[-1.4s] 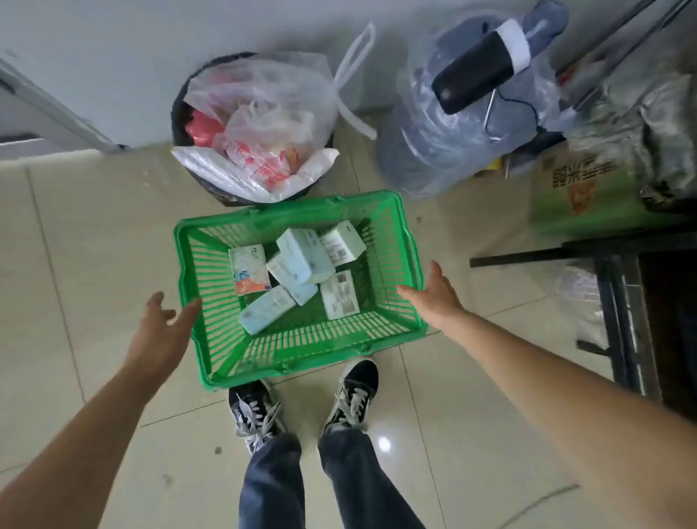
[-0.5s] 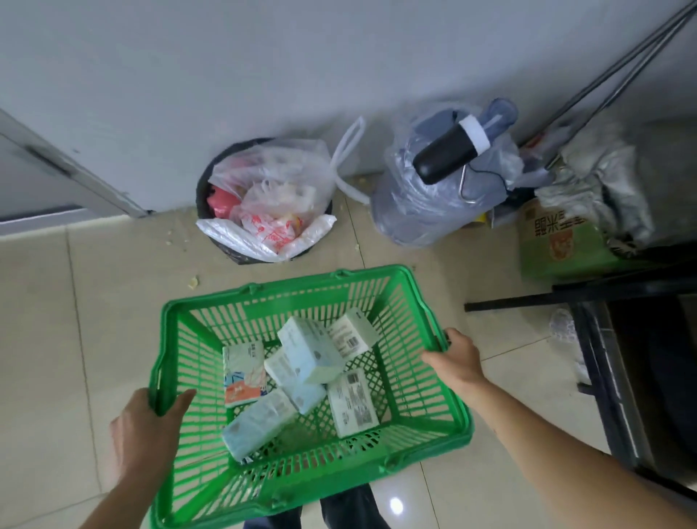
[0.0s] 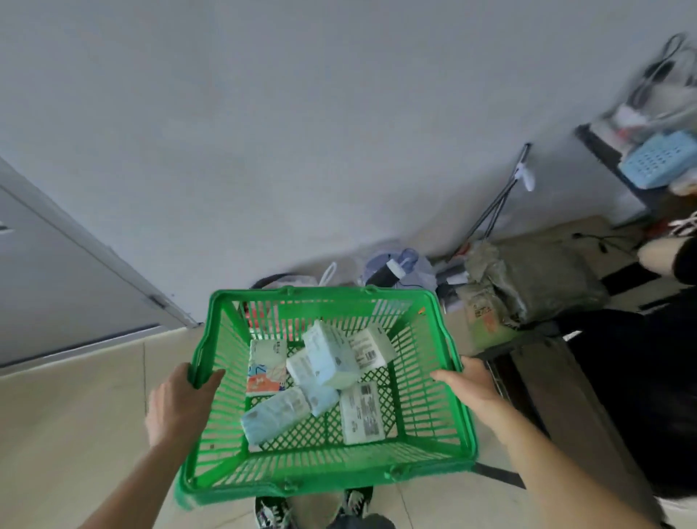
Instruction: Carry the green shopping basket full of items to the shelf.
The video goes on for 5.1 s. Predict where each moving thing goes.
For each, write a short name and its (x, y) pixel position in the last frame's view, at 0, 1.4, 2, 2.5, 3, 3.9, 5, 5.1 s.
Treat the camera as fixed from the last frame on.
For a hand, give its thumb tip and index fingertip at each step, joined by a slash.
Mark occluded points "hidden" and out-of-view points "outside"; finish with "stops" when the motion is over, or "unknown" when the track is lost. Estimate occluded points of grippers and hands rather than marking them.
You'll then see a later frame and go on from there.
green shopping basket: (327, 393) outside outside hidden hidden hidden hidden hidden
left hand: (222, 370)/(201, 391) outside outside outside outside unknown
right hand: (432, 376)/(435, 371) outside unknown

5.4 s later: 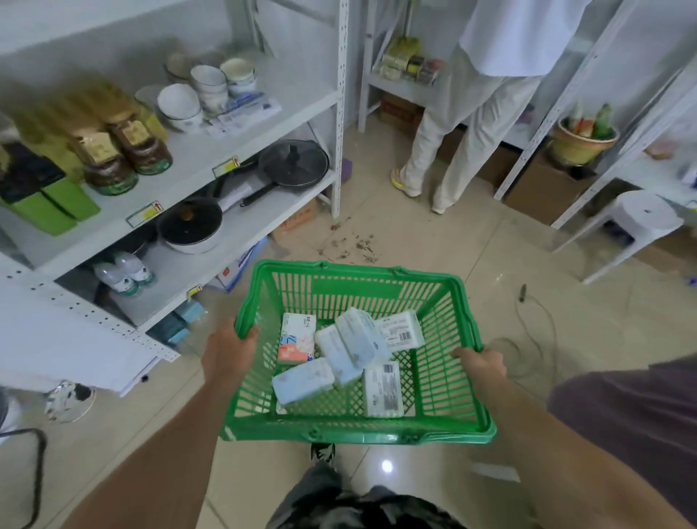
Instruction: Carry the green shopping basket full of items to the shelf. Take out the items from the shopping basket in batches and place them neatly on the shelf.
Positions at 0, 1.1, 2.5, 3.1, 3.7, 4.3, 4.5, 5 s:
green shopping basket: (359, 352) (310, 194) (298, 266) stops
light blue tissue pack: (303, 381) (303, 381) (303, 381) (299, 300) (299, 300) (279, 263) (266, 247) (211, 157)
light blue tissue pack: (363, 337) (363, 337) (363, 337) (295, 276) (302, 272) (291, 245) (278, 223) (232, 120)
left hand: (257, 326)/(246, 332) (244, 221)/(240, 231) (272, 300)/(261, 303) (305, 307)/(291, 304) (306, 303)/(294, 307) (281, 261)/(281, 268) (270, 246)/(269, 251) (228, 155)/(213, 163)
right hand: (453, 349)/(468, 358) (357, 172)/(366, 176) (325, 243)/(332, 235) (297, 278)/(301, 273) (304, 279)/(307, 278) (288, 245)/(296, 251) (279, 232)/(283, 231) (239, 146)/(235, 139)

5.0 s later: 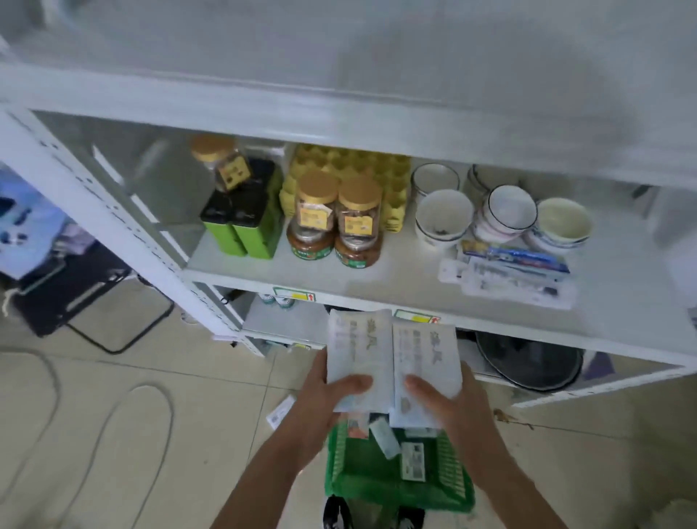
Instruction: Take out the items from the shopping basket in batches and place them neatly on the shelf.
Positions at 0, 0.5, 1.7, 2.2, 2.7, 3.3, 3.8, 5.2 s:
light blue tissue pack: (360, 360) (322, 155) outside outside outside stops
light blue tissue pack: (426, 371) outside outside outside stops
left hand: (373, 393)/(362, 357) (340, 164)/(309, 103) outside outside outside (375, 391)/(377, 388) (393, 449)/(390, 444) (379, 440)/(373, 414)
right hand: (406, 389)/(419, 365) (422, 152)/(476, 81) outside outside outside (466, 436)/(464, 421) (428, 472)/(428, 465) (404, 455)/(408, 447)

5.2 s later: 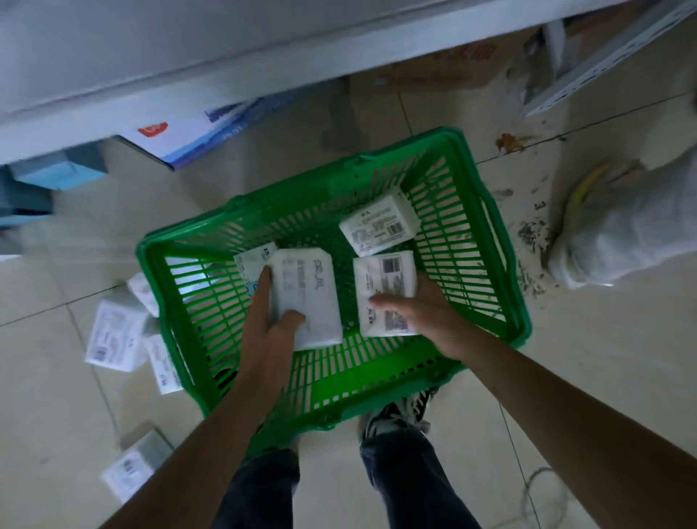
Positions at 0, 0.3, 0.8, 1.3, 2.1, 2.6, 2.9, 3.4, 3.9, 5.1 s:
light blue tissue pack: (304, 297) (284, 280) hidden hidden hidden hidden hidden hidden hidden hidden
white tissue pack with barcode: (379, 222) (379, 222) (379, 222) (379, 222) (379, 222) (379, 222) (379, 222) (379, 222) (379, 222) (366, 230)
left hand: (303, 314)/(272, 265) (265, 320)/(260, 221) unknown
right hand: (371, 310)/(374, 287) (349, 306)/(356, 262) unknown

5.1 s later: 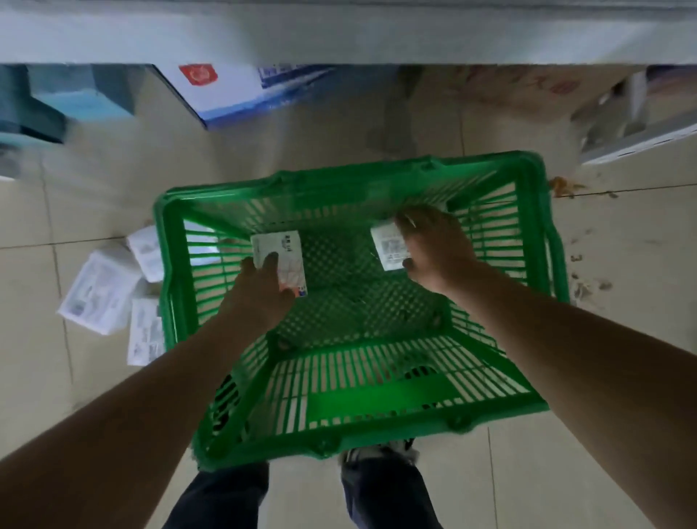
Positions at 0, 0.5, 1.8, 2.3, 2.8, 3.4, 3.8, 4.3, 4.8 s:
white and orange tissue pack: (280, 263) (311, 289) hidden hidden hidden hidden hidden hidden hidden
white tissue pack with barcode: (396, 243) (403, 301) hidden hidden hidden hidden hidden hidden hidden
left hand: (288, 290)/(271, 254) (321, 312)/(283, 287) unknown
right hand: (409, 262)/(402, 213) (385, 300)/(431, 274) unknown

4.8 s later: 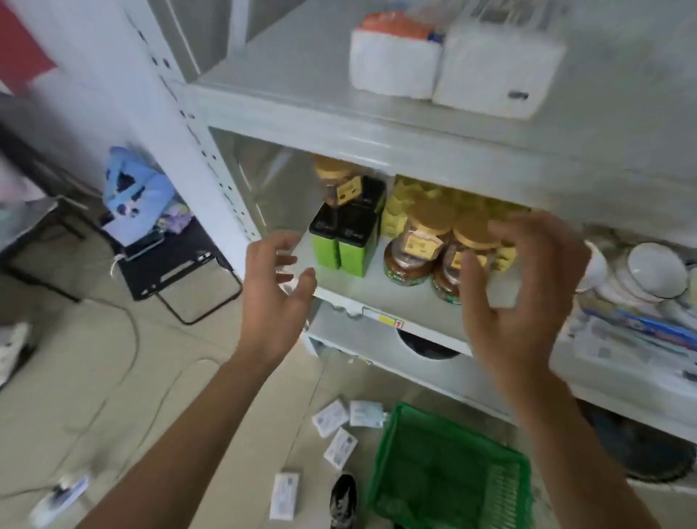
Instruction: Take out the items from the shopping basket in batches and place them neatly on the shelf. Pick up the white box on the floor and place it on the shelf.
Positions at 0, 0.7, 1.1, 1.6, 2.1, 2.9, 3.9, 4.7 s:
white tissue pack with printed label: (284, 495) (284, 495) (280, 502) (280, 511) (290, 497) (277, 427) (429, 310) (633, 107)
white tissue pack with barcode: (340, 448) (340, 448) (333, 453) (338, 453) (328, 476) (321, 420) (603, 381) outside
left hand: (305, 273)/(299, 241) (271, 509)/(270, 494) (276, 511)/(269, 487) (290, 524)/(273, 503) (302, 500)/(294, 494) (285, 442)/(281, 433) (477, 408)/(455, 327) outside
right hand: (476, 253)/(493, 232) (339, 514)/(335, 509) (329, 467)/(344, 451) (326, 461)/(349, 447) (323, 492)/(326, 480) (309, 442)/(320, 412) (551, 418)/(589, 350) outside

